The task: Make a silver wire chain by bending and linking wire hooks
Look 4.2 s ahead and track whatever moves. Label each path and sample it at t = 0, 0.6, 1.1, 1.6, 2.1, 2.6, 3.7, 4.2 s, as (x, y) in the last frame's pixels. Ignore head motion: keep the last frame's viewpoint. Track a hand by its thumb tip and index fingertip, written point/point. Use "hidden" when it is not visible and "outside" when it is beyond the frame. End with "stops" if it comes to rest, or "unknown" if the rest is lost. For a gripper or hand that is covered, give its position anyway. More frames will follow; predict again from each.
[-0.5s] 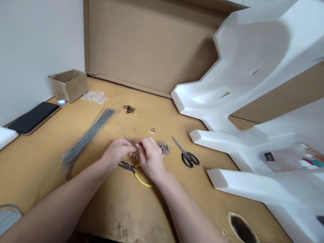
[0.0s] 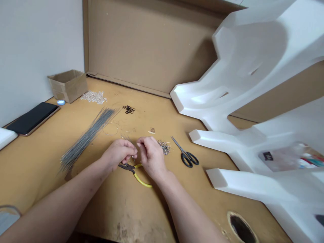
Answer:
silver wire chain: (135, 155) (134, 154) (134, 151) (133, 150) (131, 146) (133, 146) (130, 143) (125, 137)
left hand: (136, 152)/(134, 152) (136, 150)/(135, 149) (135, 145)/(135, 147) (134, 146)/(132, 147) (132, 142)/(130, 143) (136, 141)/(133, 144) (133, 138)/(129, 141) (128, 130)/(124, 134)
right hand: (139, 142)/(137, 147) (140, 142)/(137, 147) (140, 142)/(137, 147) (139, 142)/(137, 148) (138, 141)/(139, 147) (137, 142)/(137, 147) (141, 138)/(143, 144) (144, 166)/(143, 162)

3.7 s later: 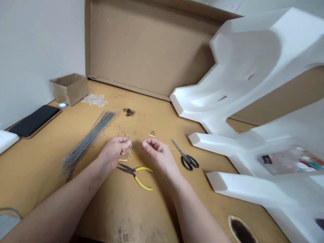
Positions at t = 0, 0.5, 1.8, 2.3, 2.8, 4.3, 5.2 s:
yellow-handled needle-nose pliers: (133, 172) (133, 172) (134, 165) (140, 150) (137, 151) stops
silver wire chain: (131, 146) (125, 141) (123, 137) stops
left hand: (133, 142)/(130, 145) (129, 134)/(124, 138) (125, 131)/(121, 134) (126, 133)/(122, 137) (127, 132)/(125, 138) (126, 134)/(125, 141) (127, 134)/(125, 141)
right hand: (142, 142)/(143, 148) (144, 169)/(144, 166) (141, 176)/(140, 176) (149, 159)/(145, 154) (139, 160)/(143, 155) stops

